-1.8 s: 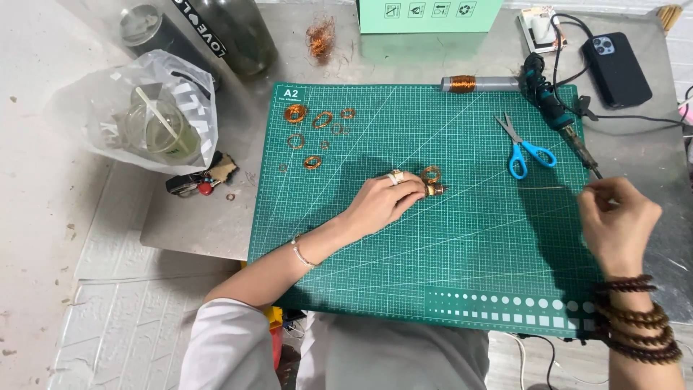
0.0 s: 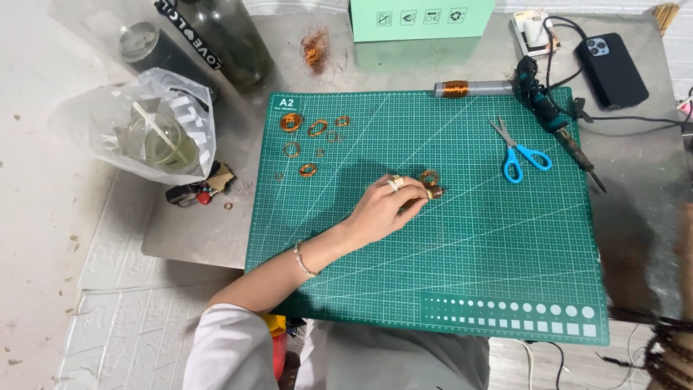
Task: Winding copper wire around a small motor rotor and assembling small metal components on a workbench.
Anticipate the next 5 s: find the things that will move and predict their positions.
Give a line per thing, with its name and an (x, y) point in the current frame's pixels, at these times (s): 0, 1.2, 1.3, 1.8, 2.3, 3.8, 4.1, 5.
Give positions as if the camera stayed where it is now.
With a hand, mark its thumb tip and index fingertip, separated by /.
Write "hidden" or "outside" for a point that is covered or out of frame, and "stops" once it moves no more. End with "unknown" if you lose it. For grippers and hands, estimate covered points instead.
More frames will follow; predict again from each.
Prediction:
copper-wound motor rotor: (429, 193) (415, 206) (414, 204) (406, 195) (401, 190) (401, 190) (401, 190) hidden
thin copper wire strand: hidden (470, 171) (470, 169) (478, 151) (452, 148) (445, 164) (447, 165) hidden
left hand: (424, 202)/(426, 198) (427, 193)/(435, 199) (424, 193)/(433, 199) (399, 183)/(402, 196) (423, 154)/(433, 165) (420, 127)/(437, 140) (425, 128)/(442, 142) (471, 154)/(489, 162)
right hand: (665, 211)/(658, 205) (518, 153)/(516, 157) (515, 152)/(513, 155) (561, 120)/(555, 126) (481, 150)/(475, 162) (457, 189)/(454, 189) (455, 184)/(455, 185) (432, 196)/(434, 193)

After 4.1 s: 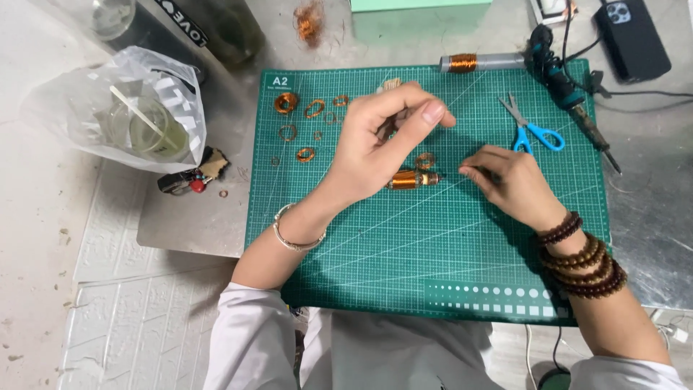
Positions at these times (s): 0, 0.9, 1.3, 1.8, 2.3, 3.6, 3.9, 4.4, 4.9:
copper-wound motor rotor: (407, 179) hidden hidden hidden hidden (395, 187) (397, 188) stops
thin copper wire strand: (456, 148) hidden hidden hidden hidden (395, 208) (391, 208) (391, 195) (392, 183)
left hand: (436, 111)/(455, 126) (489, 141)/(507, 149) (493, 146)/(512, 148) (480, 142)/(499, 145) (482, 146)/(500, 148) (399, 211)/(394, 177) (385, 188)/(390, 184) (379, 178)/(388, 168) (384, 187)/(391, 173)
right hand: (462, 167)/(462, 168) (437, 179)/(439, 176) (435, 182)/(436, 177) (455, 197)/(456, 191) (439, 187)/(440, 177) (421, 184)/(422, 185) stops

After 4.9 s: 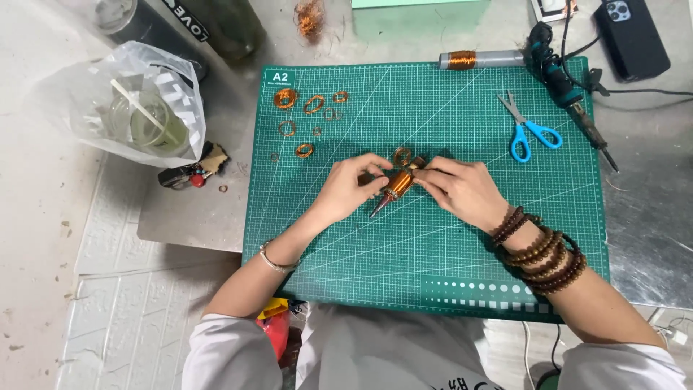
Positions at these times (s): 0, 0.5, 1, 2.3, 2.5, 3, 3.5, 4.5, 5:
thin copper wire strand: (392, 179) (404, 170) (432, 153) (459, 136) (473, 124) (449, 176) (453, 154) (443, 144) (436, 152)
left hand: (383, 182)/(391, 169) (384, 166)/(399, 154) (390, 124)/(406, 108) (397, 122)/(404, 124) (405, 126)/(409, 123) (448, 167)/(455, 164) (427, 159)/(433, 156) (410, 139)/(409, 134) (421, 144)/(421, 137)
right hand: (419, 180)/(418, 181) (418, 177)/(419, 180) (456, 157)/(453, 157) (524, 139)/(511, 151) (546, 123)/(534, 132) (446, 179)/(443, 185) (474, 152)/(471, 155) (473, 149)/(469, 151) (447, 166)/(445, 165)

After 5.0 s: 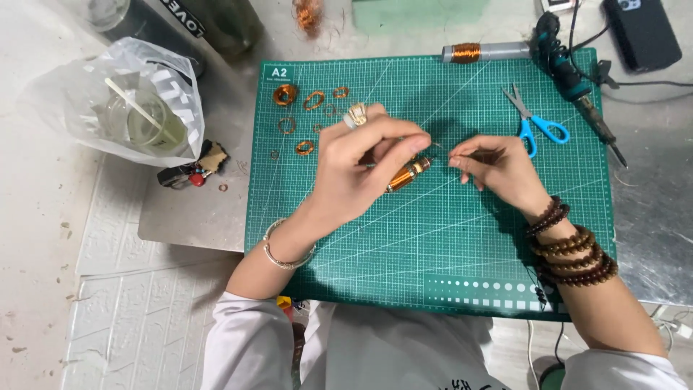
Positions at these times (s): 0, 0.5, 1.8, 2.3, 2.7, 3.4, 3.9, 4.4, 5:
thin copper wire strand: (441, 148) (460, 161) (445, 145) (447, 140) (440, 151) (435, 158) (460, 172) (469, 184) (460, 181)
left hand: (426, 142)/(426, 134) (449, 157)/(453, 153) (421, 135)/(423, 130) (419, 132)/(421, 129) (424, 135)/(427, 132) (431, 145)/(433, 138) (439, 158)/(441, 146) (446, 169)/(450, 155) (440, 168)/(451, 153)
right hand: (451, 162)/(450, 161) (465, 183)/(456, 133) (470, 163)/(466, 157) (472, 153)/(470, 152) (454, 165)/(452, 160) (423, 170)/(425, 167) (424, 166)/(432, 170) (429, 169)/(437, 177) (428, 173)/(425, 154)

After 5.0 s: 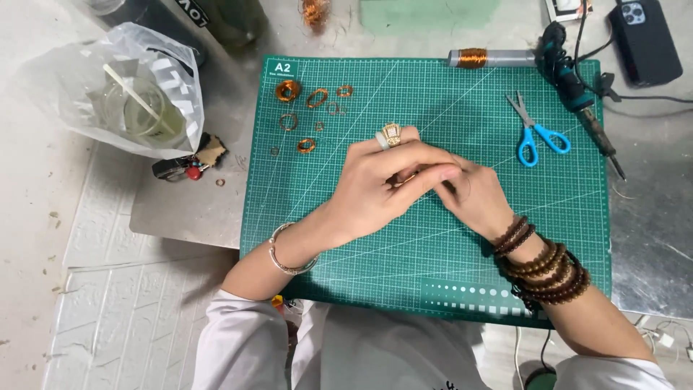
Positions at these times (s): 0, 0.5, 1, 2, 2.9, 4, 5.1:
thin copper wire strand: (463, 186) (462, 187) (460, 183) (463, 183) (419, 191) (420, 198) (412, 210)
left hand: (449, 174)/(460, 159) (452, 173)/(461, 167) (453, 172)/(459, 167) (458, 177)/(465, 167) (392, 195)/(390, 173) (396, 192)/(394, 171) (395, 193)/(397, 173)
right hand: (430, 176)/(428, 158) (427, 168)/(441, 182) (435, 168)/(445, 185) (437, 165)/(440, 183) (428, 176)/(423, 177) (430, 176)/(434, 183) (431, 181)/(432, 186)

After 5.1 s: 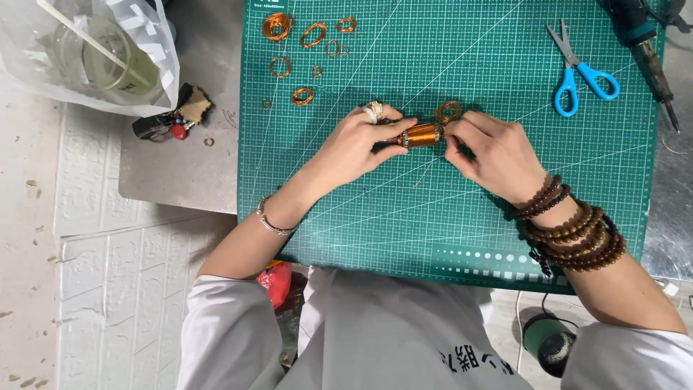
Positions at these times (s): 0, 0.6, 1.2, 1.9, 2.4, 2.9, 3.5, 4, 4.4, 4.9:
left hand: (406, 151)/(409, 126) (406, 152)/(409, 127) (406, 151)/(408, 128) (406, 152)/(408, 127) (405, 151)/(408, 126) (406, 152)/(407, 128) (407, 152)/(408, 127) (406, 153)/(408, 126) (401, 145)/(400, 137) (290, 141)/(295, 144)
right hand: (450, 135)/(450, 141) (445, 134)/(448, 142) (448, 136)/(449, 143) (448, 137)/(451, 144) (449, 134)/(452, 139) (448, 135)/(449, 136) (446, 133)/(446, 135) (446, 136)/(448, 138) (443, 137)/(447, 140) (486, 108)/(476, 115)

